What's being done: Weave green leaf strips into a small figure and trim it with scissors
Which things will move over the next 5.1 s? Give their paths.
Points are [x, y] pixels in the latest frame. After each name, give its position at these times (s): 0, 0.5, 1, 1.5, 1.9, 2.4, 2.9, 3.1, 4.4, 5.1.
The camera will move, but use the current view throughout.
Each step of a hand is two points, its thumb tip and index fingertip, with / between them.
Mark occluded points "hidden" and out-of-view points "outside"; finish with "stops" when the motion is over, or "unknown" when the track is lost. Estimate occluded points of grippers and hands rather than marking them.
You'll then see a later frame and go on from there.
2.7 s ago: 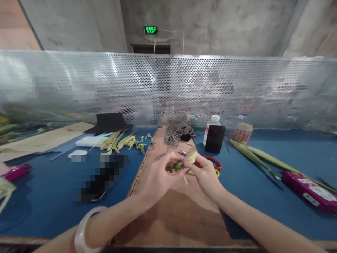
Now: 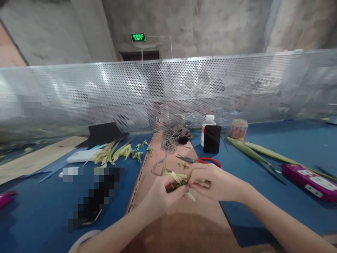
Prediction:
woven green leaf figure: [182, 185] [176, 179] [145, 153] [138, 146] [143, 147] [151, 157] [124, 153] [106, 148] [112, 147] [120, 151]
scissors with red and yellow handles: [201, 162] [201, 162] [201, 162] [201, 162] [201, 162] [201, 162] [201, 162] [201, 162] [194, 161] [143, 200]
strand of grey twine: [159, 166] [159, 166] [159, 166] [153, 169] [159, 156] [158, 155] [149, 154] [144, 150] [131, 151] [137, 154]
left hand: [188, 187]/[192, 184] [183, 176]/[182, 184] [148, 149]/[150, 153] [139, 143]/[138, 146] [146, 148]/[147, 149] [154, 157]/[155, 158] [123, 151]/[123, 156] [106, 147]/[108, 156] [112, 146]/[110, 151] [120, 149]/[119, 154]
right hand: [195, 184]/[191, 190] [187, 182]/[185, 188] [150, 152]/[152, 156] [158, 173]/[158, 174] [164, 156]/[162, 156] [163, 150]/[160, 146] [159, 158]/[155, 159] [170, 147]/[167, 150] [199, 162]/[202, 160] [167, 176]/[166, 209]

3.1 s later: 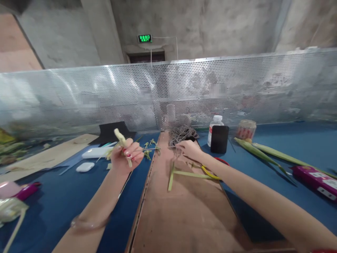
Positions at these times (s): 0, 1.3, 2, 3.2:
woven green leaf figure: [124, 145] [128, 144] [136, 149] [151, 154]
scissors with red and yellow handles: [209, 166] [204, 160] [177, 185] [176, 175]
strand of grey twine: [157, 148] [148, 148] [154, 151] hidden
left hand: [125, 144]/[125, 153] [129, 144]/[126, 148] [136, 146]/[134, 151] [151, 153]/[150, 161]
right hand: [178, 147]/[175, 149] [207, 162]/[210, 160] [180, 172]/[180, 203] [174, 161]/[174, 186]

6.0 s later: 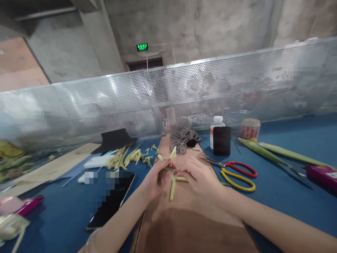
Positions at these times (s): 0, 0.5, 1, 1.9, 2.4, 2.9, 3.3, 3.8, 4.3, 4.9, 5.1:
woven green leaf figure: [167, 164] [175, 172] [172, 169] [173, 168] [173, 168] [176, 170] [178, 171] [173, 165] [174, 167] [178, 173] [177, 175]
left hand: [170, 159]/[171, 164] [180, 171]/[182, 171] [180, 168]/[181, 170] [177, 165]/[176, 166] [178, 165]/[177, 163] [182, 165]/[183, 167] [186, 168]/[185, 174] [176, 164]/[176, 168] [176, 166]/[177, 168] [177, 172]/[177, 174] [178, 170]/[176, 176]
right hand: [181, 170]/[180, 176] [189, 156]/[185, 159] [185, 169]/[185, 175] [183, 171]/[181, 178] [183, 170]/[177, 173] [186, 173]/[185, 180] [188, 174]/[185, 183] [187, 166]/[183, 170] [186, 171]/[184, 178] [188, 173]/[190, 180] [187, 172]/[190, 182]

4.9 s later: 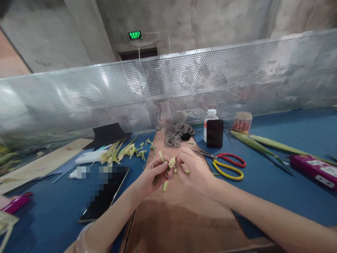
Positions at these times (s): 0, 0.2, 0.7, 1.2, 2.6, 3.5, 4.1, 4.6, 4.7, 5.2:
woven green leaf figure: [170, 164] [169, 167] [165, 173] [168, 169] [171, 166] [168, 164] [165, 159] [162, 164] stops
strand of grey twine: hidden hidden hidden [172, 166] [174, 158] [171, 156] hidden hidden hidden [170, 157]
left hand: [168, 164]/[169, 165] [169, 162]/[167, 168] [172, 175]/[169, 167] [172, 166]/[168, 167] [174, 164]/[174, 164] [171, 161]/[170, 162] [168, 155]/[165, 156] unknown
right hand: [179, 164]/[181, 171] [179, 164]/[181, 173] [176, 172]/[179, 179] [177, 167]/[176, 171] [181, 160]/[179, 155] [178, 166]/[171, 164] [178, 167]/[170, 167] [172, 169]/[168, 166] [173, 169]/[169, 166] [175, 163]/[169, 167]

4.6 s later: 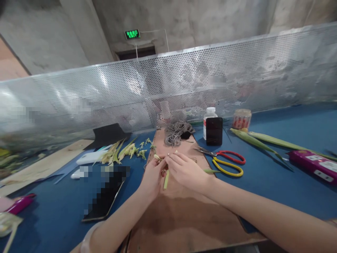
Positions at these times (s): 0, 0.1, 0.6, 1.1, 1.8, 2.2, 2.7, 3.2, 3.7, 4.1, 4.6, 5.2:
woven green leaf figure: [162, 162] [162, 162] [162, 161] [169, 166] [172, 170] [174, 170] [176, 172] [174, 171] [175, 172] [174, 168] stops
strand of grey twine: hidden hidden [170, 156] [172, 155] [173, 160] [174, 162] [175, 163] [175, 163] [173, 162] [172, 160] [173, 156] [173, 156]
right hand: [172, 168]/[168, 165] [173, 167]/[170, 165] [175, 161]/[169, 165] [178, 161]/[173, 166] [177, 161]/[178, 172] [185, 165]/[177, 166] [186, 167]/[182, 170] [180, 163]/[177, 162] [180, 162]/[180, 168] [177, 169]/[174, 170] [176, 158]/[173, 157] [175, 158]/[172, 157]

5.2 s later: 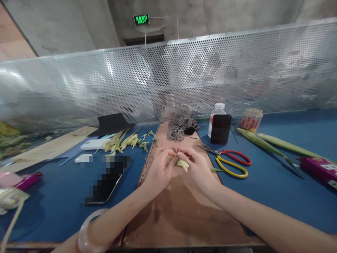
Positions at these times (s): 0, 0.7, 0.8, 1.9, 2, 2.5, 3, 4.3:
woven green leaf figure: [179, 162] [183, 167] [182, 169] [173, 177] stops
strand of grey twine: [177, 151] [180, 158] hidden hidden hidden hidden hidden hidden
left hand: [177, 157]/[178, 158] [176, 162]/[179, 165] [176, 164]/[179, 168] [176, 179]/[173, 184] [177, 180]/[173, 185] [172, 184]/[172, 184] [172, 183]/[171, 185] [170, 183]/[169, 183]
right hand: [179, 153]/[176, 152] [179, 155]/[181, 159] [179, 157]/[181, 161] [175, 177]/[177, 184] [175, 178]/[177, 185] [179, 177]/[178, 184] [177, 176]/[178, 183] [175, 174]/[176, 180]

